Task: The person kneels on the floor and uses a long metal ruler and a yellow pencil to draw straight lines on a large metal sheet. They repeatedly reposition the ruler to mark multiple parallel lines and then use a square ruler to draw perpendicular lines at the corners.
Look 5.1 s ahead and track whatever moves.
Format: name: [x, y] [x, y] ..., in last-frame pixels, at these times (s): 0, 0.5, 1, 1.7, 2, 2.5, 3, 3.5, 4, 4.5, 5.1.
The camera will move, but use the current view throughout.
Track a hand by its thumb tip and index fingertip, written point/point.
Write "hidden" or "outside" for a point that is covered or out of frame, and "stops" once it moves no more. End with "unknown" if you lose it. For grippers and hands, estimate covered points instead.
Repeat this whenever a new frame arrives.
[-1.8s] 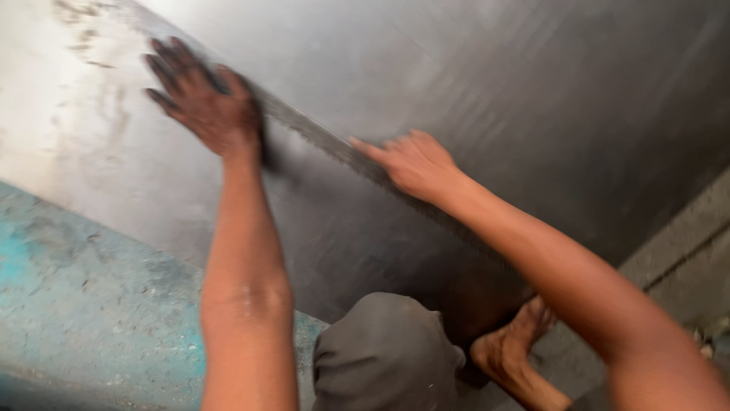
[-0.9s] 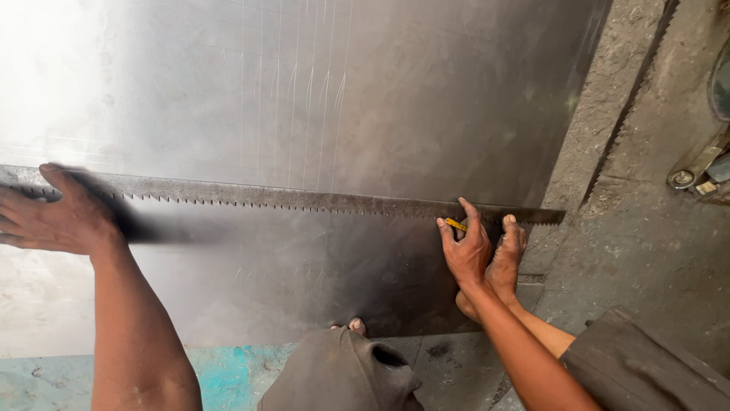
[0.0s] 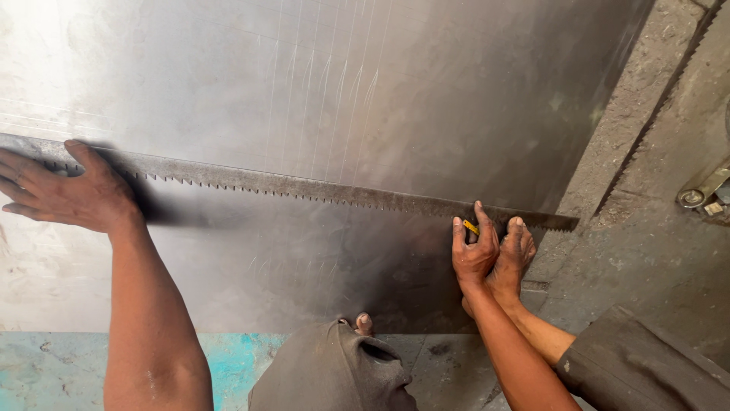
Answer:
long serrated metal ruler (saw blade): [228, 178] [189, 161] [176, 155] [175, 149] [187, 153] [193, 159] [239, 180] [225, 183] [186, 178] [187, 176] [237, 193]
short yellow pencil: [470, 227] [404, 124] [69, 74] hidden hidden hidden hidden [469, 215] [467, 228] [473, 223] [471, 237]
left hand: [72, 143]/outside [97, 135]/[12, 144] [113, 130]/[37, 134] [135, 134]/[76, 127] [131, 136]/[76, 128] [98, 140]/[30, 135] [70, 152]/[72, 163] [66, 151]/[52, 165] [94, 150]/[12, 156] [91, 149]/[9, 153] [74, 162]/[62, 183]
right hand: [457, 220]/[478, 204] [399, 134]/[396, 116] [94, 73]/[73, 66] outside [158, 123]/[112, 117] [215, 127]/[176, 122] [575, 228]/[534, 210] [461, 227]/[482, 201] [452, 227]/[469, 213] [459, 225]/[477, 217] [456, 233]/[478, 219]

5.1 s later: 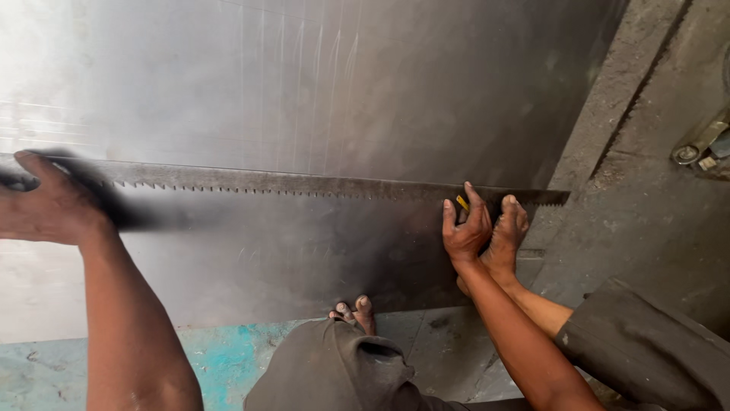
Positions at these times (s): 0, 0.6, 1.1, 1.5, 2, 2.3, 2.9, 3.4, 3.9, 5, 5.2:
long serrated metal ruler (saw blade): [211, 179] [208, 178] [156, 161] [158, 160] [142, 157] [153, 155] [166, 156] [215, 175] [219, 181] [181, 225] [202, 227]
short yellow pencil: [463, 204] [464, 205] [214, 56] outside outside hidden hidden hidden [441, 198] [430, 249] [427, 252]
left hand: [27, 160]/[18, 184] [36, 154]/outside [50, 139]/outside [75, 135]/outside [86, 129]/[13, 130] [88, 134]/[22, 129] [56, 141]/outside [24, 159]/[39, 171] [13, 155]/[3, 168] [92, 220]/[12, 231] [94, 214]/[7, 239]
right hand: [448, 201]/[468, 184] [454, 203]/[475, 185] [235, 67]/[215, 48] outside outside outside [226, 132]/[181, 125] [553, 197]/[513, 184] [452, 206]/[460, 187] [440, 242]/[459, 224] [433, 258]/[437, 247]

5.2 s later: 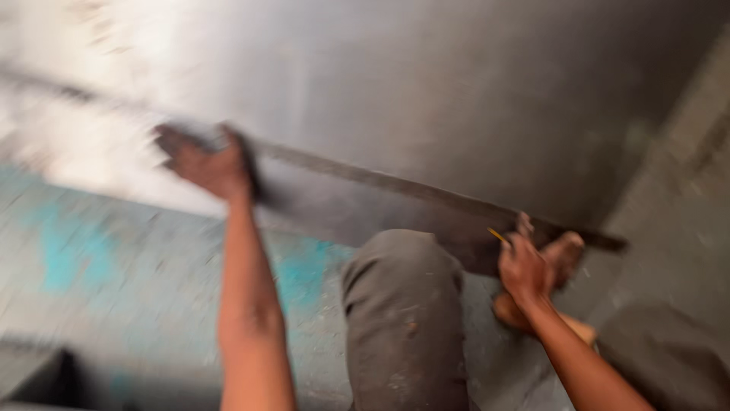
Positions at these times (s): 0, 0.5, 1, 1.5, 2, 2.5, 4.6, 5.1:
long serrated metal ruler (saw blade): [302, 159] [306, 165] [285, 153] [319, 170] [317, 170] [295, 158] hidden [319, 192]
short yellow pencil: [498, 236] [505, 229] [530, 220] [518, 229] [522, 231] [442, 137] hidden [515, 256]
left hand: [224, 126]/[160, 128] [219, 129]/[164, 126] [222, 123]/[162, 120] [205, 126]/[172, 134] [210, 129]/[161, 129] [229, 127]/[167, 126] unknown
right hand: [504, 243]/[510, 234] [529, 235]/[543, 222] [509, 218]/[538, 209] [509, 232]/[543, 222] [513, 233]/[548, 222] [444, 146]/[442, 129] [661, 263]/[627, 245] [504, 253]/[532, 234]

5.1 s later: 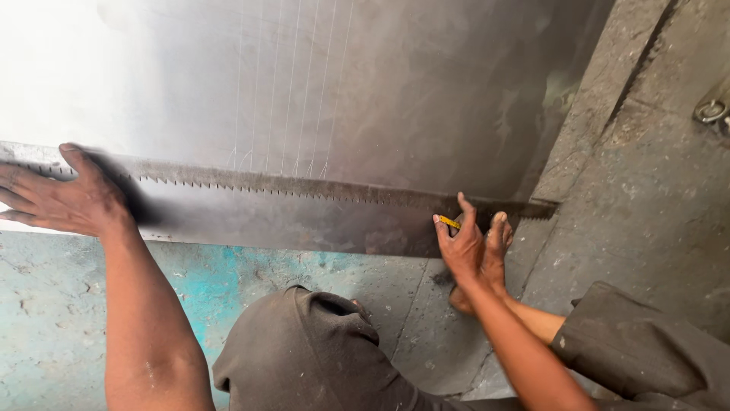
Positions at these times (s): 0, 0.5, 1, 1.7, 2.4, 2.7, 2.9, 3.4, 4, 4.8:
long serrated metal ruler (saw blade): [217, 179] [187, 172] [184, 164] [222, 182] [182, 162] [182, 162] [174, 158] [183, 156] [186, 159] [211, 180]
short yellow pencil: [449, 221] [456, 218] [457, 214] [459, 225] [107, 49] outside hidden hidden hidden hidden
left hand: [66, 145]/outside [86, 146]/[3, 154] [87, 138]/[5, 145] [73, 156]/[38, 170] [108, 136]/[29, 139] [116, 131]/[45, 133] [119, 131]/[52, 130] [120, 131]/[62, 123] [89, 141]/[24, 134] [52, 147]/outside
right hand: [438, 220]/[464, 195] [444, 212]/[467, 195] [449, 208]/[471, 193] [448, 219]/[470, 200] [123, 53]/[97, 48] outside outside outside [263, 145]/[219, 137] [508, 213]/[511, 191]

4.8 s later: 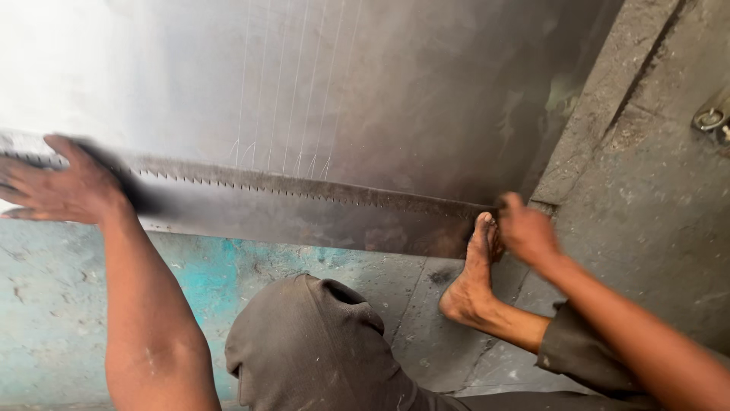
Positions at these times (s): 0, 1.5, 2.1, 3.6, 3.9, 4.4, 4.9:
long serrated metal ruler (saw blade): [211, 175] [218, 182] [223, 178] [164, 160] [190, 164] [185, 165] [212, 180]
left hand: [49, 137]/outside [65, 145]/outside [71, 144]/[0, 148] [116, 139]/[60, 132] [118, 139]/[67, 131] [83, 144]/[23, 139] [64, 159]/[32, 160]
right hand: [510, 217]/[513, 195] [428, 220]/[451, 204] [421, 226]/[404, 209] outside [23, 116]/outside [338, 157]/[296, 144] [524, 216]/[491, 203]

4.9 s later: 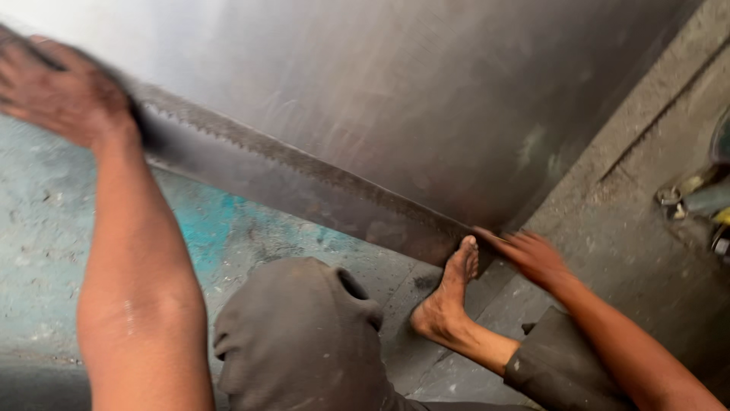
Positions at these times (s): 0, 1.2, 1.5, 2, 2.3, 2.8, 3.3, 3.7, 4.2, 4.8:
long serrated metal ruler (saw blade): [211, 126] [195, 113] [198, 120] [223, 141] [221, 139] [213, 131] [195, 114] [194, 118] [196, 116] [200, 115]
short yellow pencil: hidden [438, 233] [435, 235] [429, 245] [431, 244] [447, 217] outside outside hidden hidden
left hand: [47, 46]/[1, 34] [99, 60]/outside [96, 61]/outside [67, 66]/[23, 61] [65, 68]/outside [79, 55]/outside [115, 58]/[20, 31] [117, 54]/[30, 29] [124, 61]/[57, 31] [90, 59]/[13, 30]
right hand: [505, 246]/[482, 226] [422, 224]/[445, 217] [423, 230]/[444, 219] [423, 236]/[444, 223] [424, 235]/[444, 222] [433, 207]/[451, 197] outside outside unknown

